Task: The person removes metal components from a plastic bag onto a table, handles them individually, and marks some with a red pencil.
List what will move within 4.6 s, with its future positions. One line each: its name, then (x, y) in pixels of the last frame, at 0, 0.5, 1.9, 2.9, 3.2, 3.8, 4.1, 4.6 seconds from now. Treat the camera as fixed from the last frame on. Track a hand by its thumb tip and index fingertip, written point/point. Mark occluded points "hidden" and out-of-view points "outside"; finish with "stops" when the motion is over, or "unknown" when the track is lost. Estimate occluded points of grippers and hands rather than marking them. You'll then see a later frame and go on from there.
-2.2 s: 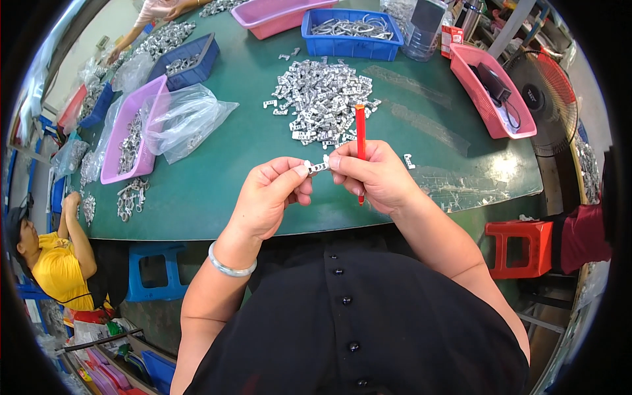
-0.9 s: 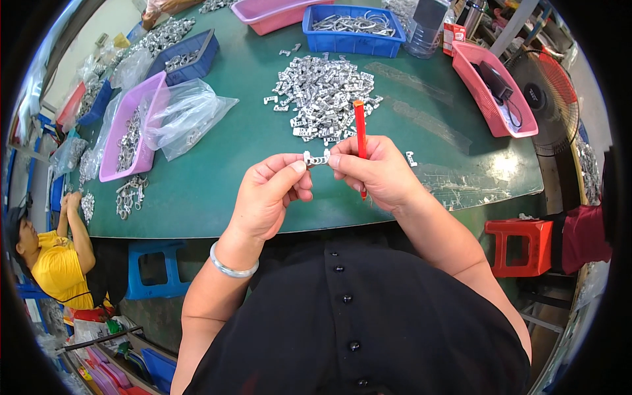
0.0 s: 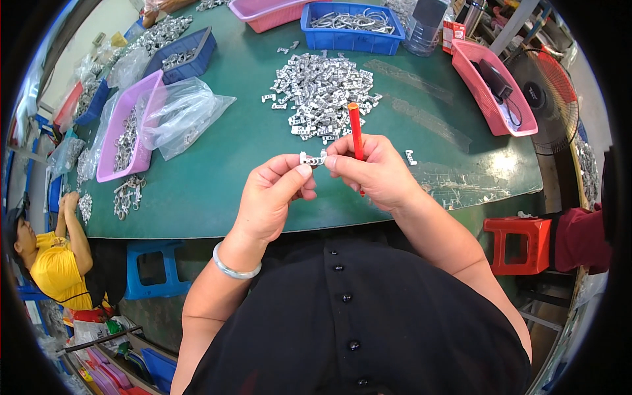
red pencil: (357, 146) (354, 150) (343, 160) (330, 146) (322, 153) (313, 153) (313, 151) (321, 148)
small silver metal bracket: (313, 160) (314, 167) (313, 181) (295, 168) (287, 171) (278, 173) (278, 175) (273, 173)
left hand: (303, 166)/(311, 162) (307, 173)/(308, 168) (306, 182)/(313, 180) (291, 170)/(298, 167) (290, 170)/(292, 171) (284, 176)/(285, 170) (265, 179)/(281, 167) (255, 175)/(276, 167)
right hand: (329, 160)/(329, 162) (328, 167)/(329, 167) (328, 183)/(328, 185) (309, 171)/(312, 172) (301, 175)/(305, 175) (295, 177)/(299, 176) (295, 175)/(297, 174) (302, 167)/(300, 168)

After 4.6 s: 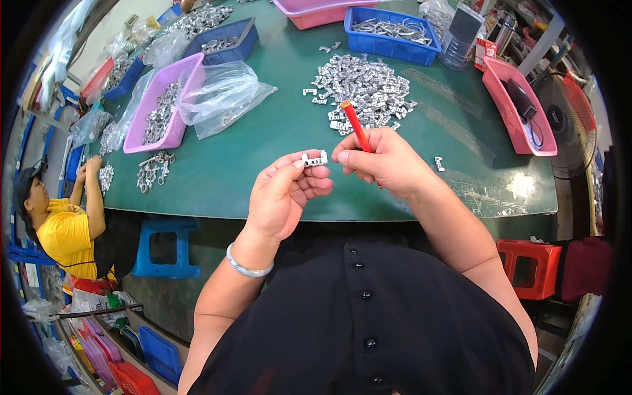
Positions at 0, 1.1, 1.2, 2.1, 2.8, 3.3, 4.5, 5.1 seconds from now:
red pencil: (362, 141) (378, 140) (378, 140) (359, 157) (364, 158) (375, 139) (286, 145) (295, 139)
small silver metal bracket: (314, 160) (304, 158) (306, 160) (333, 173) (344, 175) (314, 150) (110, 174) (116, 164)
left hand: (296, 159)/(317, 155) (281, 153)/(307, 154) (287, 155)/(307, 154) (319, 169)/(334, 167) (340, 172)/(345, 172) (314, 153)/(315, 150) (110, 173)/(109, 170) (116, 164)/(114, 159)
right hand: (343, 157)/(340, 158) (355, 151)/(351, 155) (356, 152)/(352, 155) (345, 171)/(345, 169) (357, 171)/(357, 173) (361, 150)/(366, 157) (279, 162)/(281, 164) (288, 159)/(289, 161)

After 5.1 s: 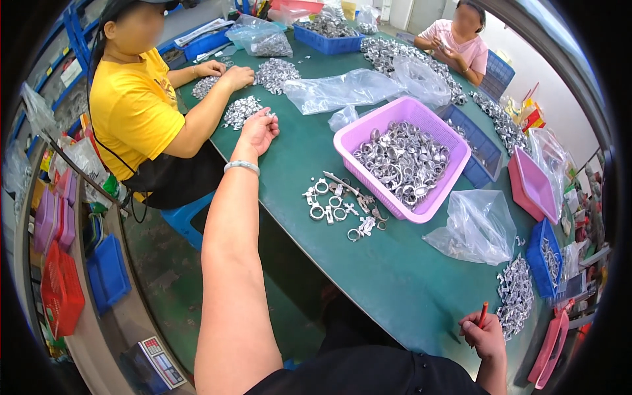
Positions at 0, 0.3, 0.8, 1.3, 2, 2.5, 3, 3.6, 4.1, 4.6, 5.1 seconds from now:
red pencil: (483, 317) (480, 316) hidden hidden (496, 320) (498, 263) (515, 281) (502, 302) (496, 300) (491, 299) (482, 295)
small silver metal bracket: hidden hidden hidden hidden hidden hidden (496, 284) (476, 295) (471, 291) (466, 290) (456, 287)
left hand: (274, 115)/(272, 105) (274, 115)/(273, 105) (274, 115)/(271, 105) (274, 113)/(273, 107) (254, 105)/(260, 104) (281, 123)/(285, 114) (443, 273)/(445, 262) (468, 288)/(470, 287) (464, 284)/(469, 284) (458, 281)/(462, 285) (450, 279)/(453, 283)

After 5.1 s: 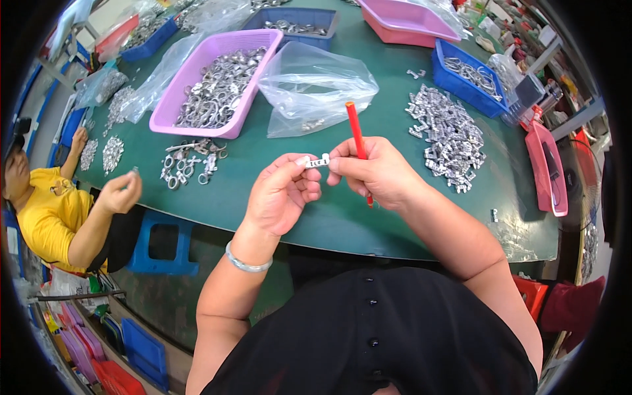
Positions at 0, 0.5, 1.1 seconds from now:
red pencil: (360, 151) (367, 155) (374, 160)
small silver metal bracket: (316, 162) (325, 166) (330, 172)
left hand: (303, 158)/(313, 160) (244, 204)/(241, 194) (195, 199)/(171, 190)

